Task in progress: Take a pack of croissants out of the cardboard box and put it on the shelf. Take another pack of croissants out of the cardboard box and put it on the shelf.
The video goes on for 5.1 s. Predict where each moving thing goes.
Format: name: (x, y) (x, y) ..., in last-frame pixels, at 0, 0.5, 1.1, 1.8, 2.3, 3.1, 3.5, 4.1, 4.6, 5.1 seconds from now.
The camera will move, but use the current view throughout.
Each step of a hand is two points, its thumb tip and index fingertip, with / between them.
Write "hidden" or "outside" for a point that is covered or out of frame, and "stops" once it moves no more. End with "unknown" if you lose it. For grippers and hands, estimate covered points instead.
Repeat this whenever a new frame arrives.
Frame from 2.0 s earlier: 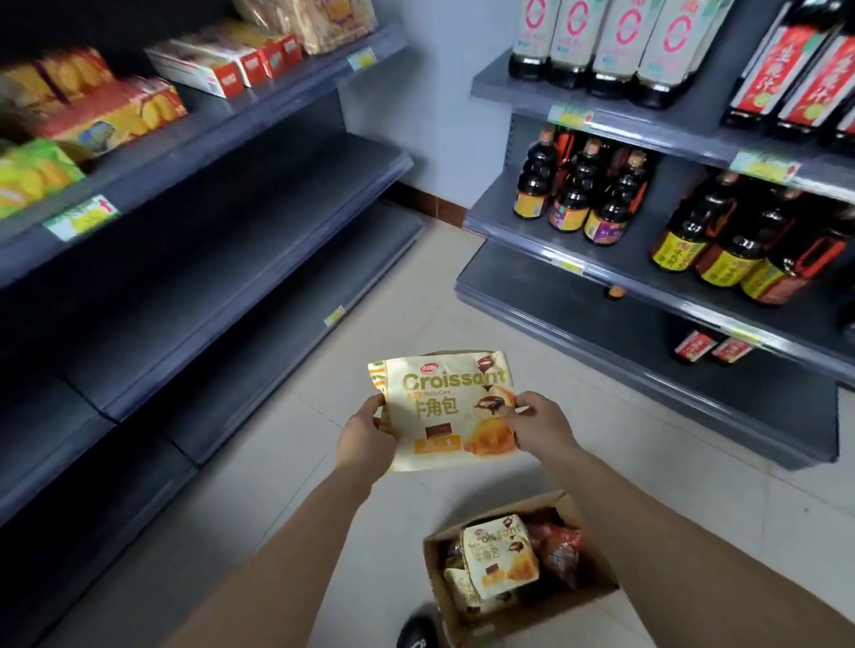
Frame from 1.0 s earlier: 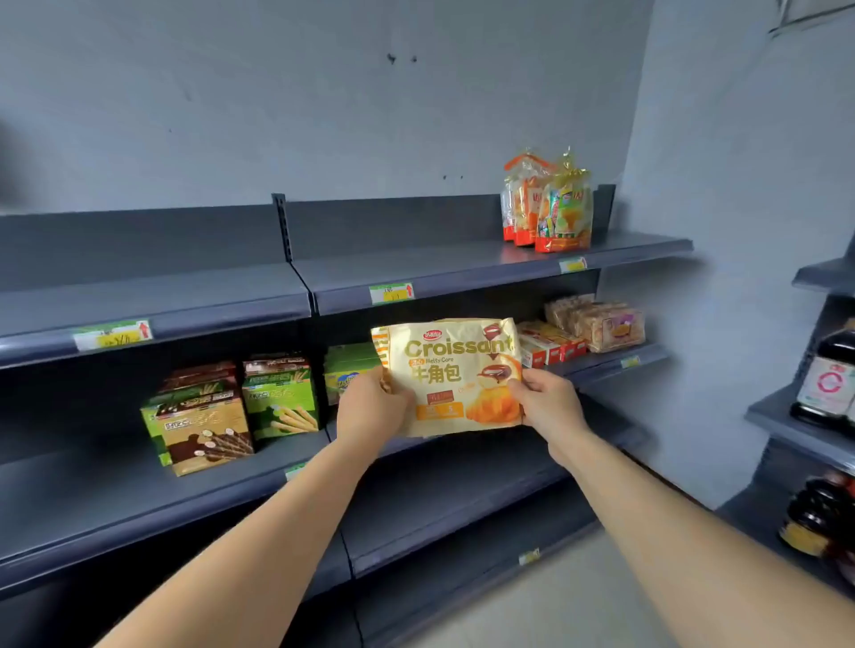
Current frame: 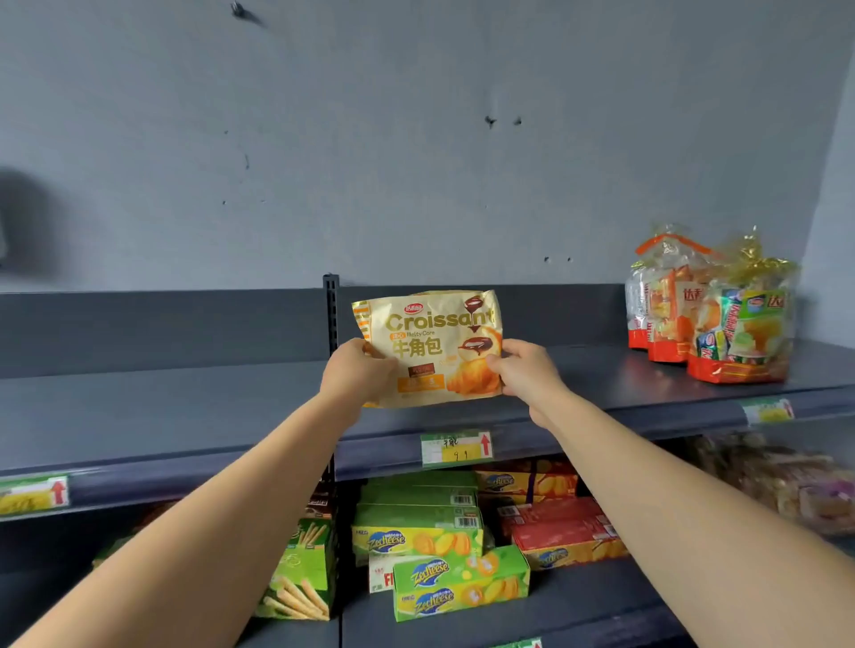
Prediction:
cream-yellow croissant pack: (432, 347) (419, 330) (416, 336) (415, 335) (414, 326) stops
left hand: (398, 359)/(388, 355) (390, 334)/(383, 332) (387, 344)/(384, 333) (387, 346)/(382, 342) (409, 363)/(394, 353) (545, 441)/(544, 429) outside/(637, 621) outside unknown
right hand: (491, 354)/(482, 348) (460, 332)/(457, 325) (460, 335)/(451, 336) (465, 339)/(466, 332) (480, 357)/(475, 344) (667, 479)/(663, 456) outside unknown

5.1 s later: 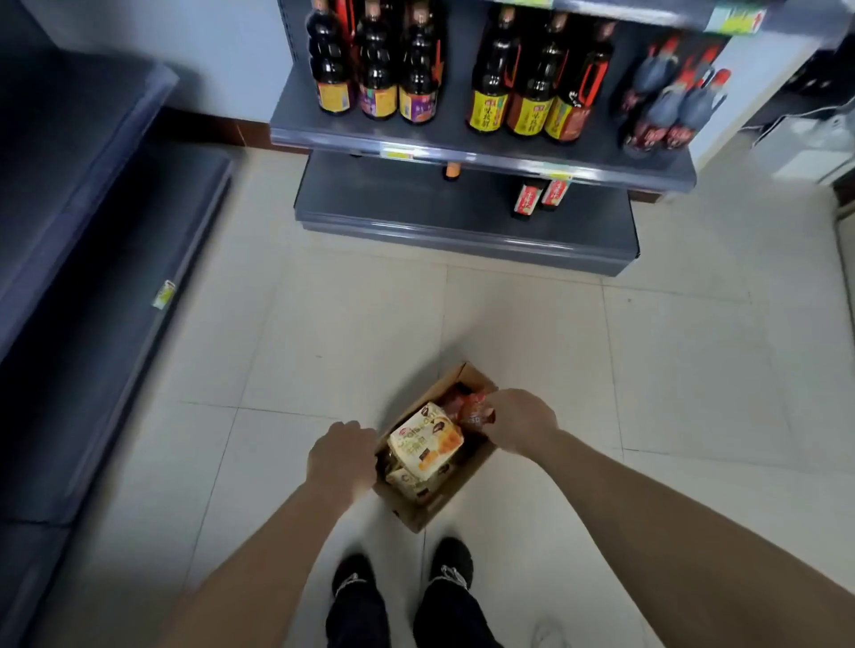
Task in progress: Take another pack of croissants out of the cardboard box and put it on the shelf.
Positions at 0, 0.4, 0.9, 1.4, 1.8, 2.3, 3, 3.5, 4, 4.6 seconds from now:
cream-yellow croissant pack: (425, 440) (425, 440) (424, 440) (411, 432) (372, 387) (116, 332) hidden hidden hidden hidden
left hand: (370, 444)/(374, 432) (391, 455)/(392, 456) (422, 453)/(400, 451) (399, 448)/(379, 439) (348, 404)/(322, 400) (54, 390)/(38, 366) unknown
right hand: (487, 417)/(482, 413) (471, 440)/(469, 434) (444, 436)/(452, 427) (438, 428)/(448, 427) (408, 384)/(420, 370) (209, 310)/(217, 307) unknown

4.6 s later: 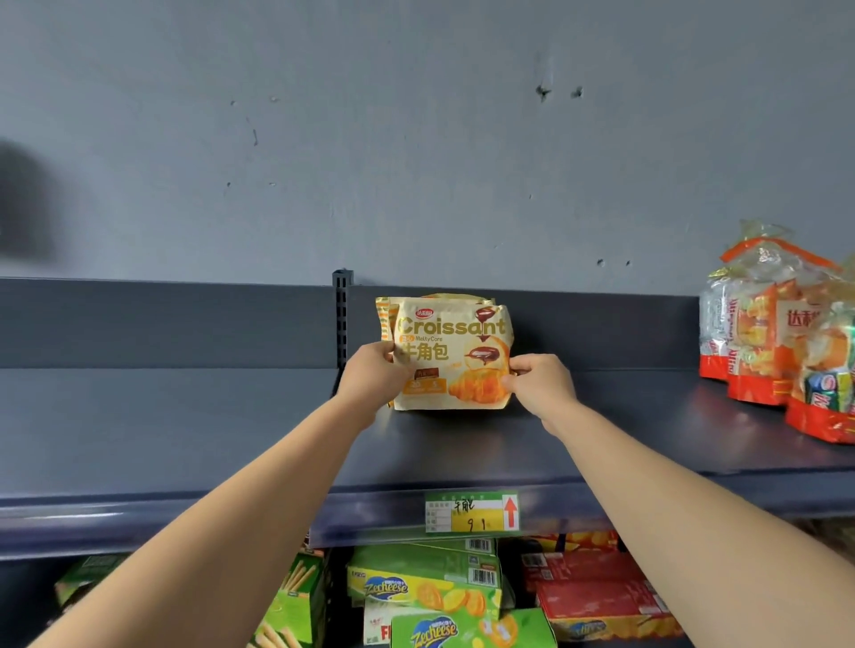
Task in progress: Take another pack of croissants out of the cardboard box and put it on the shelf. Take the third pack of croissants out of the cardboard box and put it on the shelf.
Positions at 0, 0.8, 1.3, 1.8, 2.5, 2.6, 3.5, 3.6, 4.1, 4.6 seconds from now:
left hand: (409, 357)/(404, 345) (409, 369)/(403, 354) (399, 388)/(391, 396) (450, 413)/(445, 388) outside outside unknown
right hand: (508, 376)/(505, 364) (500, 377)/(508, 355) (501, 394)/(515, 373) (565, 426)/(571, 408) outside outside unknown

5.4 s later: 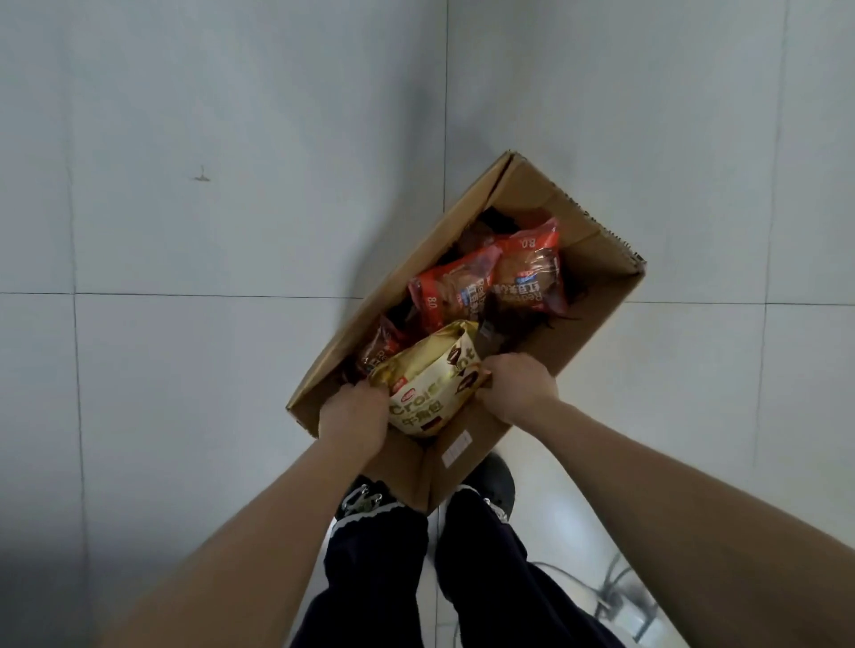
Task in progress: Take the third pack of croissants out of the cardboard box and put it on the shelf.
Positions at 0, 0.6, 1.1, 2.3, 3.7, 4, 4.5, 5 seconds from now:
cream-yellow croissant pack: (429, 382) (430, 366) (138, 482) hidden hidden hidden hidden hidden
left hand: (377, 407)/(378, 398) (326, 387)/(357, 364) outside unknown
right hand: (483, 385)/(479, 380) (474, 375)/(525, 284) (374, 310)/(395, 323) unknown

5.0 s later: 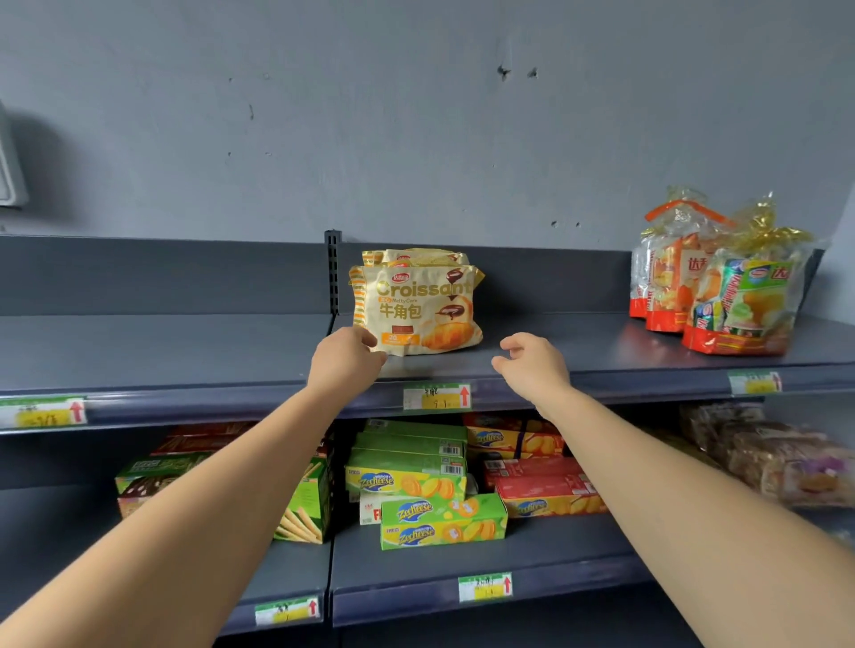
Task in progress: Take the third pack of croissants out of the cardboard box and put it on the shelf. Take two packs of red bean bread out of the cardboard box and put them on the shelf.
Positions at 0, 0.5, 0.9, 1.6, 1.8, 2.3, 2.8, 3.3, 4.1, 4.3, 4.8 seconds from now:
left hand: (380, 348)/(371, 338) (432, 482)/(430, 470) (429, 638)/(429, 624) outside outside unknown
right hand: (499, 353)/(505, 338) (568, 493)/(572, 467) outside unknown

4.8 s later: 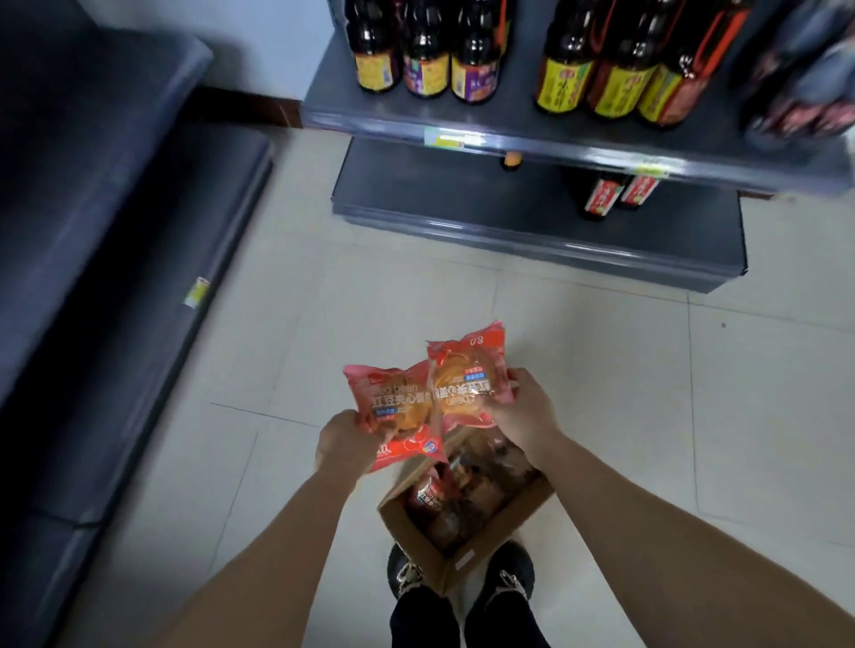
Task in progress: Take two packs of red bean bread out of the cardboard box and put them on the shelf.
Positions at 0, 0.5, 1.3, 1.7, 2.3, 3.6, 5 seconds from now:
red bean bread pack: (397, 409) (60, 420) hidden hidden hidden hidden hidden
red bean bread pack: (469, 378) (200, 299) hidden hidden hidden hidden hidden
left hand: (391, 423)/(374, 434) (41, 481)/(29, 463) unknown
right hand: (474, 398)/(493, 380) (233, 320)/(248, 286) unknown

